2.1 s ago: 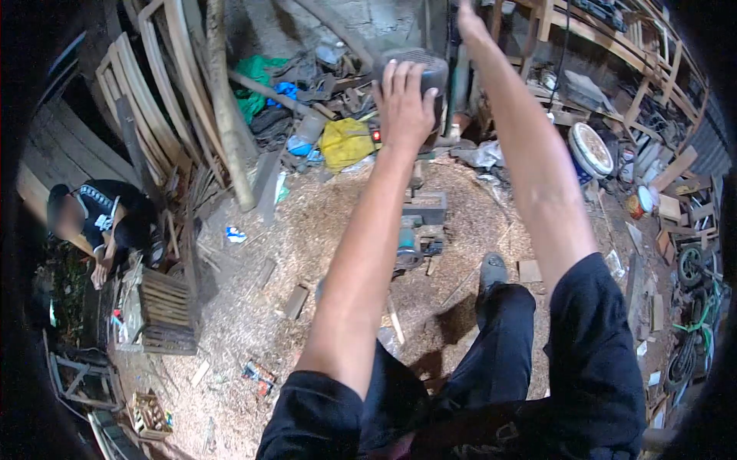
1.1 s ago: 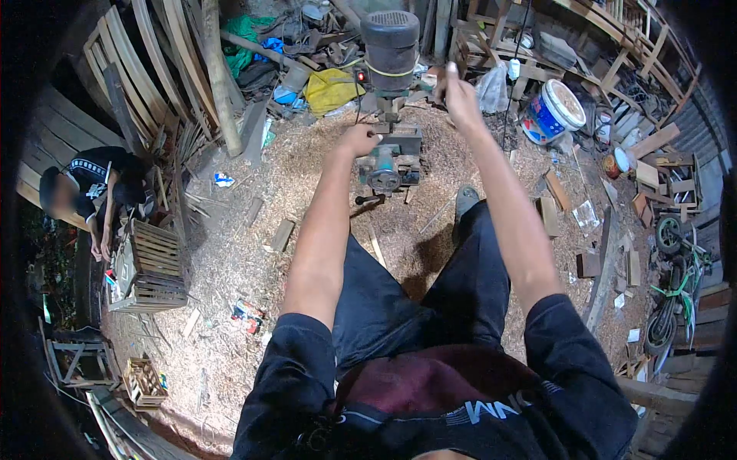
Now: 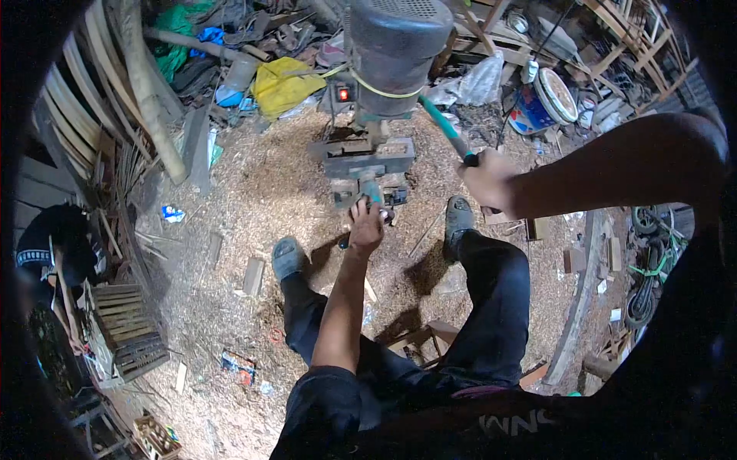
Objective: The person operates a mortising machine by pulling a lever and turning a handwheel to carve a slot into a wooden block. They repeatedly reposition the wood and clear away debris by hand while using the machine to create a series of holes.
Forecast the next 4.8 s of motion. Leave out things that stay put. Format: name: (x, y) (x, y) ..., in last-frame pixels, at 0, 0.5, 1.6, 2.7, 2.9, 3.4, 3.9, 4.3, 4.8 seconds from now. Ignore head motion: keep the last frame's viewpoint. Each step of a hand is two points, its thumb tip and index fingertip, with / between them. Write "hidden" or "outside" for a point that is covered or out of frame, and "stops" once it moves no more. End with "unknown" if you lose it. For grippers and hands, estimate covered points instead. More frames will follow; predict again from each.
teal machine lever with black grip: (451, 136) (443, 145) (439, 153) (416, 160) (425, 163) (515, 134) (490, 74) stops
black crank handle with knob: (346, 243) (346, 243) hidden hidden hidden hidden (360, 233) (355, 235) (347, 236)
left hand: (382, 215)/(377, 202) (380, 219)/(378, 204) (381, 213)/(378, 207) (385, 213)/(383, 206) (386, 214)/(383, 205) (379, 233)/(367, 207) (356, 240)/(346, 234) (345, 244)/(341, 239) (338, 243)/(331, 243)
right hand: (457, 166)/(476, 178) (449, 189)/(462, 193) (442, 212)/(454, 205) (412, 215)/(420, 206) (423, 221)/(434, 202) (504, 120)/(501, 115) (441, 153)/(441, 147) (396, 227)/(398, 218) (420, 197)/(421, 192)

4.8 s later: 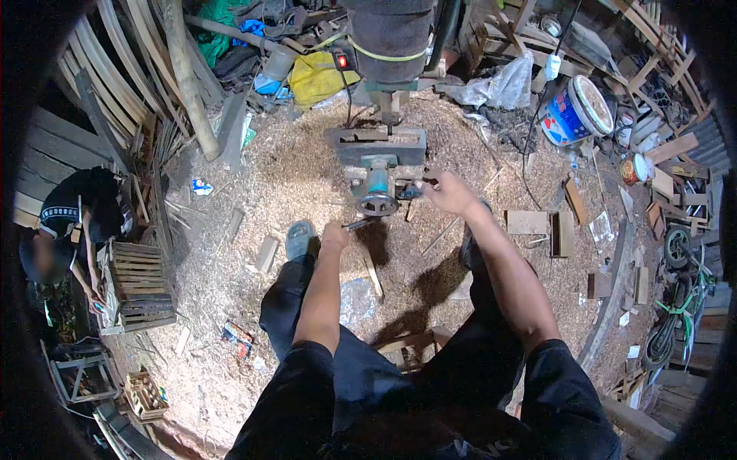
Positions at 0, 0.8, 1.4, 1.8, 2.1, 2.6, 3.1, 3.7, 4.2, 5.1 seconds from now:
teal machine lever with black grip: (442, 32) (466, 7) (469, 135) (452, 120) (446, 129) (433, 139) (429, 154) (431, 151) (464, 81) (440, 36)
left hand: (347, 229)/(341, 229) (393, 262)/(388, 249) (397, 249)/(392, 239) (387, 227)/(382, 206) (375, 203)/(367, 185) (380, 200)/(367, 187) (379, 202)/(363, 187) (379, 203)/(366, 190) (387, 216)/(367, 189) (345, 232)/(344, 232)
right hand: (421, 183)/(426, 180) outside (491, 125)/(465, 149) (448, 128)/(459, 128) (448, 154)/(459, 146) (441, 180)/(457, 179) (422, 205)/(437, 197) (424, 208)/(436, 196) (470, 89)/(463, 84) (395, 213)/(398, 202)

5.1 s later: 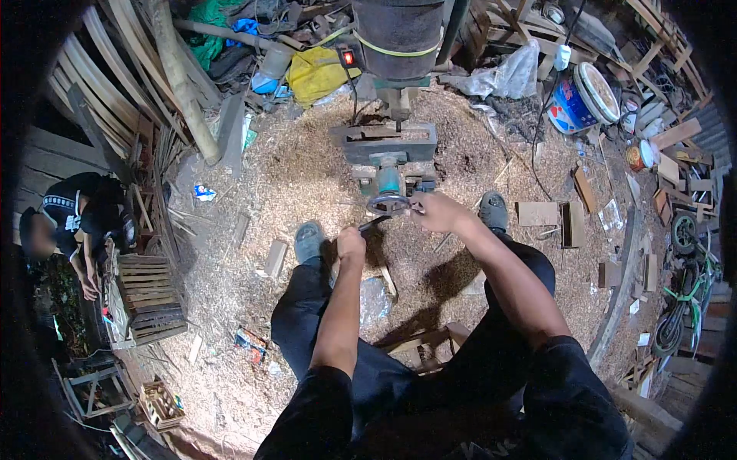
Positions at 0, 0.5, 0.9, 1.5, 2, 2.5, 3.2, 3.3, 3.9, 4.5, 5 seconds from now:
teal machine lever with black grip: (453, 29) (453, 29) (453, 29) (490, 54) (468, 106) (462, 114) (468, 136) (467, 136) (456, 158) (446, 155) (459, 131)
round metal handwheel: (389, 205) (382, 201) (385, 205) (384, 208) (381, 208) (379, 201) (374, 200) (376, 199) (378, 199) (380, 199) (383, 203)
black crank handle with knob: (371, 224) (362, 229) (352, 232) stops
left hand: (357, 233)/(355, 233) (357, 236)/(353, 233) (379, 203)/(368, 188) (400, 231)/(383, 188) (396, 223)/(385, 187) (387, 203)/(387, 194) (387, 202)/(386, 195) (388, 203)/(386, 195) (388, 202)/(385, 194) (389, 200)/(387, 194) (387, 213)/(377, 190)
right hand: (410, 215)/(412, 203) (424, 202)/(427, 192) outside/(481, 4) (546, 24)/(507, 41) (482, 101)/(483, 135) (472, 160)/(488, 165) (459, 179)/(473, 174) (459, 185)/(472, 180) (441, 207)/(451, 196) (433, 204)/(442, 197) (470, 186)/(465, 175)

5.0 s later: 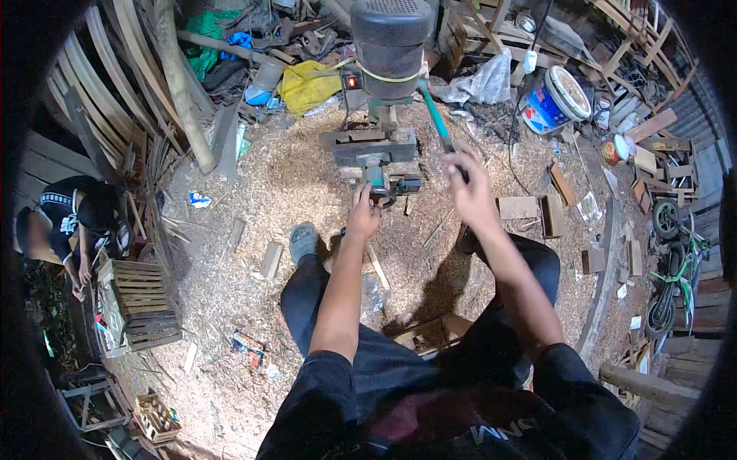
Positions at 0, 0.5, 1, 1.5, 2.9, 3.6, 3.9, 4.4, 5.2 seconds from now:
teal machine lever with black grip: (440, 127) (455, 65) (446, 39) (446, 39) (437, 28) (432, 34) (432, 34) outside (459, 69)
black crank handle with knob: (344, 231) (351, 227) (359, 222) (359, 219) (368, 218) (362, 223) (364, 217) (345, 232) (345, 232)
left hand: (380, 204)/(370, 184) (372, 219)/(363, 207) (348, 225)/(333, 223) (351, 224)/(344, 223) (366, 225)/(348, 214) (368, 248)/(343, 225) (361, 221)/(348, 210) (394, 211)/(374, 176) (409, 209)/(402, 198)
right hand: (452, 164)/(447, 156) (464, 66)/(467, 54) (394, 225)/(396, 213) (398, 183)/(402, 178) outside (427, 138)/(431, 132) (438, 52)/(438, 55) outside (491, 45)/(468, 63)

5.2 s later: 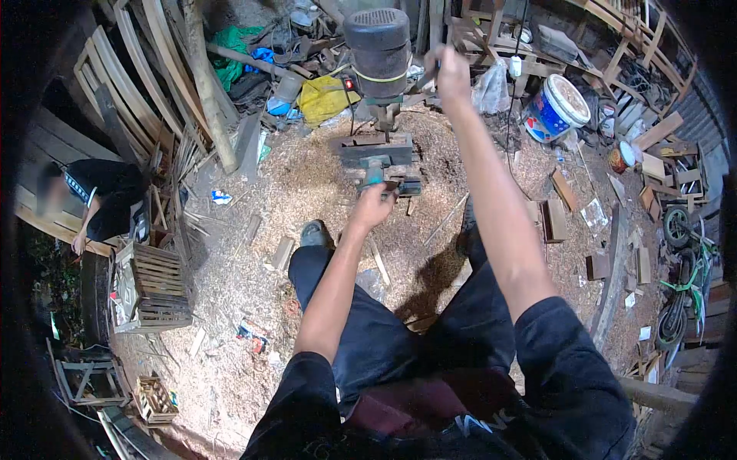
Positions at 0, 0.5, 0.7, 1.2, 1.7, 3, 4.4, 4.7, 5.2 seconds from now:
teal machine lever with black grip: (430, 74) (427, 108) (426, 119) (426, 126) (422, 147) (420, 52) stops
black crank handle with knob: (348, 225) (348, 225) (348, 225) (348, 225) (348, 225) (364, 221) (345, 221) (364, 222) (365, 225)
left hand: (396, 194)/(391, 186) (381, 196)/(382, 189) (378, 201)/(381, 195) (374, 196)/(366, 181) (383, 208)/(364, 179) (368, 245)/(356, 232) (353, 193)/(357, 196) (366, 232)/(353, 227) (364, 235)/(349, 230)
right hand: (443, 49)/(429, 66) (417, 117)/(428, 127) (425, 144)/(433, 144) (426, 158)/(435, 159) (419, 194)/(430, 180) (389, 219)/(394, 215) (391, 193)/(394, 187) (383, 202)/(386, 198) (387, 191)/(392, 189)

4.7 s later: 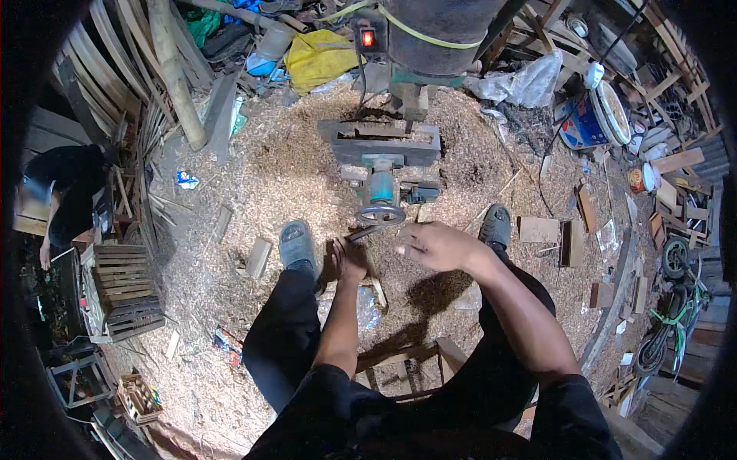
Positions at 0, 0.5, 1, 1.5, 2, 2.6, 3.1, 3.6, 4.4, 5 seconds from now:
teal machine lever with black grip: (501, 23) (501, 23) (512, 2) (527, 138) (505, 115) (491, 132) (479, 149) (452, 161) (508, 30) (484, 28)
black crank handle with knob: (360, 233) (362, 235) (362, 255) hidden hidden hidden hidden hidden hidden (370, 240)
left hand: (363, 247)/(346, 237) (360, 248)/(340, 238) (348, 239)/(344, 232) (405, 287)/(400, 271) (397, 249)/(388, 230) (388, 214)/(373, 204) (388, 214)/(374, 207) (385, 215)/(375, 203) (380, 256)/(369, 234) (359, 260)/(348, 247)
right hand: (402, 250)/(404, 237) (410, 237)/(415, 226) unknown

